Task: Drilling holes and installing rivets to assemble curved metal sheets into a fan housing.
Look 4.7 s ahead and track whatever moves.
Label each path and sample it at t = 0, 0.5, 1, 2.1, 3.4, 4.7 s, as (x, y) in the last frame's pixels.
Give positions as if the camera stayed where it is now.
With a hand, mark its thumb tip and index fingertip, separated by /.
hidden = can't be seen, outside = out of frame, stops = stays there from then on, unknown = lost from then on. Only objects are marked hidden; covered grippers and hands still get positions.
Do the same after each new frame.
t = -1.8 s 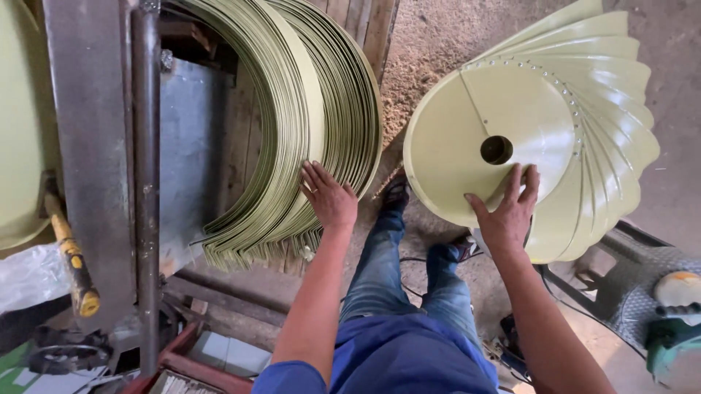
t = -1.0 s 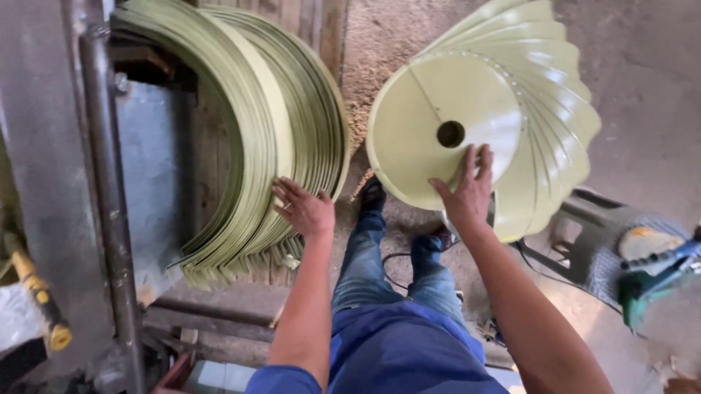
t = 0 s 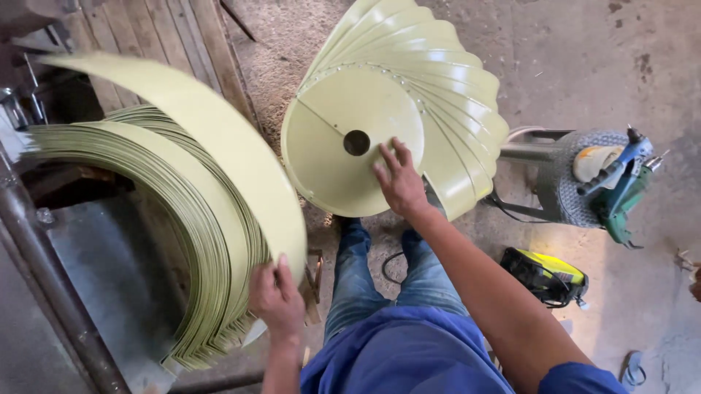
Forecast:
curved pale green metal sheet: (225, 131) (397, 115) (513, 140) (478, 172) (430, 189) (434, 172)
left hand: (285, 256)/(287, 261) (365, 234)/(368, 230) (397, 178)/(376, 133) (411, 181)/(376, 133) (389, 162)/(383, 145) (408, 60)/(373, 30)
right hand: (375, 170)/(385, 145) (407, 149)/(404, 167) (493, 189)/(472, 189) (481, 197)/(480, 192) (429, 175)/(441, 147) (427, 165)/(440, 135)

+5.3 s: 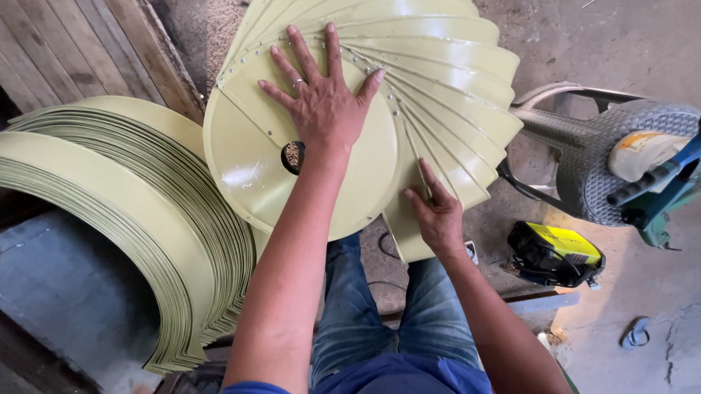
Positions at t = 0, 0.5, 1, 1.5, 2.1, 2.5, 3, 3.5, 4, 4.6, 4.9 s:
curved pale green metal sheet: (412, 219) (410, 215) (407, 210) (411, 222) (414, 223) (419, 224) (413, 206) (409, 203) (410, 207) stops
left hand: (380, 72)/(327, 24) (379, 74)/(324, 27) (389, 86)/(322, 36) (402, 125)/(335, 45) (403, 130)/(342, 45) (403, 131)/(343, 45) (403, 133)/(341, 43) (401, 138)/(339, 43) (399, 144)/(340, 43) (396, 154)/(354, 48) (394, 145)/(353, 46)
right hand: (406, 193)/(422, 160) (406, 189)/(421, 161) (404, 193)/(418, 161) (408, 193)/(421, 159) (408, 191)/(421, 157) (411, 190)/(421, 156) (417, 209)/(456, 178) (408, 208)/(449, 172) (410, 202)/(439, 169) (403, 207)/(427, 177) (402, 209)/(427, 178)

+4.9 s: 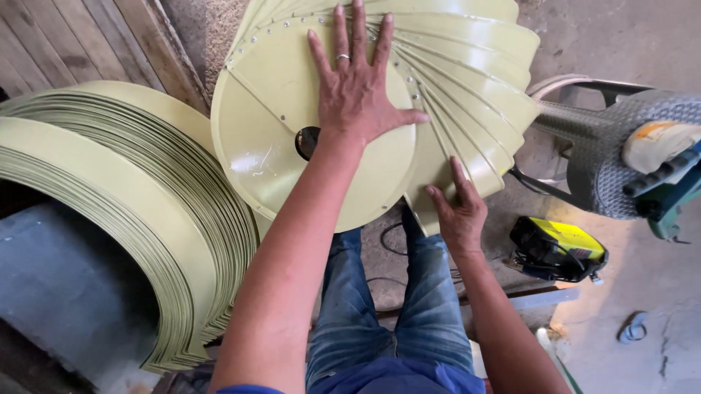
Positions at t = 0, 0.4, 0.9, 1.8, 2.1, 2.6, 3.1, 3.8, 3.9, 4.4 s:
left hand: (425, 121)/(385, 13) (418, 103)/(386, 12) (421, 130)/(388, 16) (419, 131)/(387, 19) (421, 129)/(388, 18) (423, 129)/(390, 19) (421, 131)/(387, 22) (433, 141)/(381, 67) stops
right hand: (428, 191)/(455, 158) (426, 190)/(454, 159) (431, 188)/(455, 159) (427, 190)/(450, 160) (427, 191)/(449, 161) (428, 193)/(450, 163) (425, 193)/(449, 164) (482, 206)/(511, 191) (487, 208)/(516, 192) (468, 208)/(486, 177)

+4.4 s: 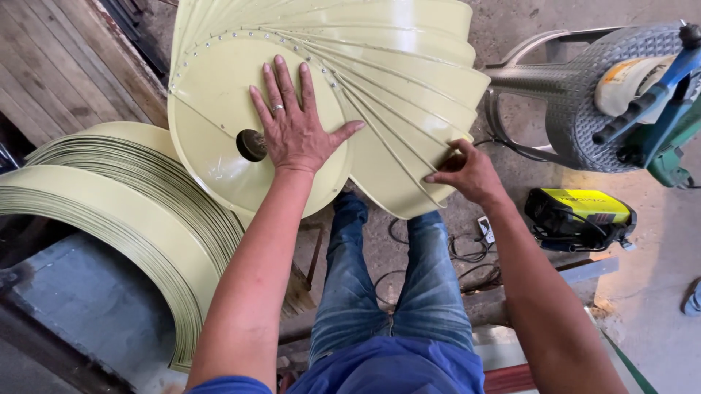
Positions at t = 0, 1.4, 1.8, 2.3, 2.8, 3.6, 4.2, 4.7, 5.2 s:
green electric drill: (670, 148) (670, 148) (698, 114) outside (621, 145) (400, 158) (408, 150) (389, 142) (325, 114)
left hand: (362, 122)/(297, 62) (360, 128)/(298, 68) (363, 130)/(299, 67) (359, 132)/(293, 75) (359, 121)/(309, 71) stops
right hand: (428, 180)/(445, 146) (673, 188)/(673, 189) (648, 179)/outside (685, 198)/outside unknown

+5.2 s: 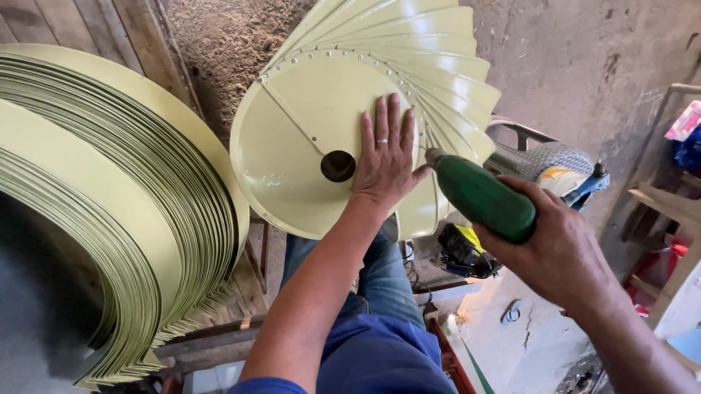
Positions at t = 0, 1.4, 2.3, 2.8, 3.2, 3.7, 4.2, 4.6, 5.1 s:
right hand: (479, 230)/(501, 176) (469, 225)/(491, 172) (468, 236)/(490, 178) (466, 235)/(488, 178) (469, 232)/(489, 177) (469, 231)/(488, 176) (466, 231)/(486, 177) stops

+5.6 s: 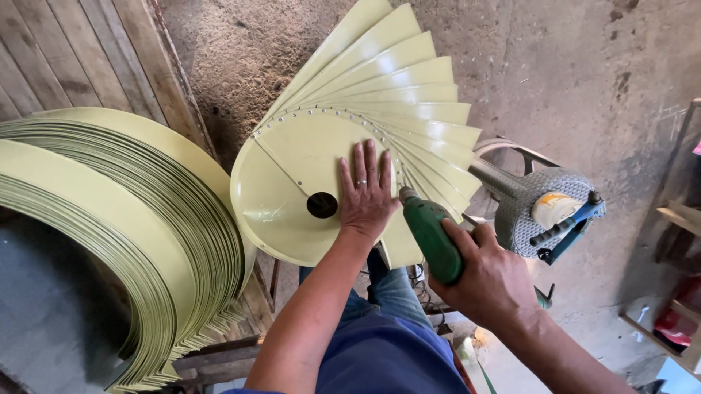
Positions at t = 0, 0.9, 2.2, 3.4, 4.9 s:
green electric drill: (432, 235) (438, 241) (439, 244) (633, 279) (594, 292)
blue hand rivet gun: (571, 223) (571, 223) (571, 223) (571, 223) (441, 210)
left hand: (401, 201)/(384, 150) (398, 204)/(387, 156) (403, 206)/(388, 154) (391, 212)/(369, 152) (405, 204)/(389, 144)
right hand: (429, 271)/(445, 216) (429, 279)/(445, 220) (438, 274)/(458, 221) (587, 274)/(621, 279) (437, 224)/(464, 192)

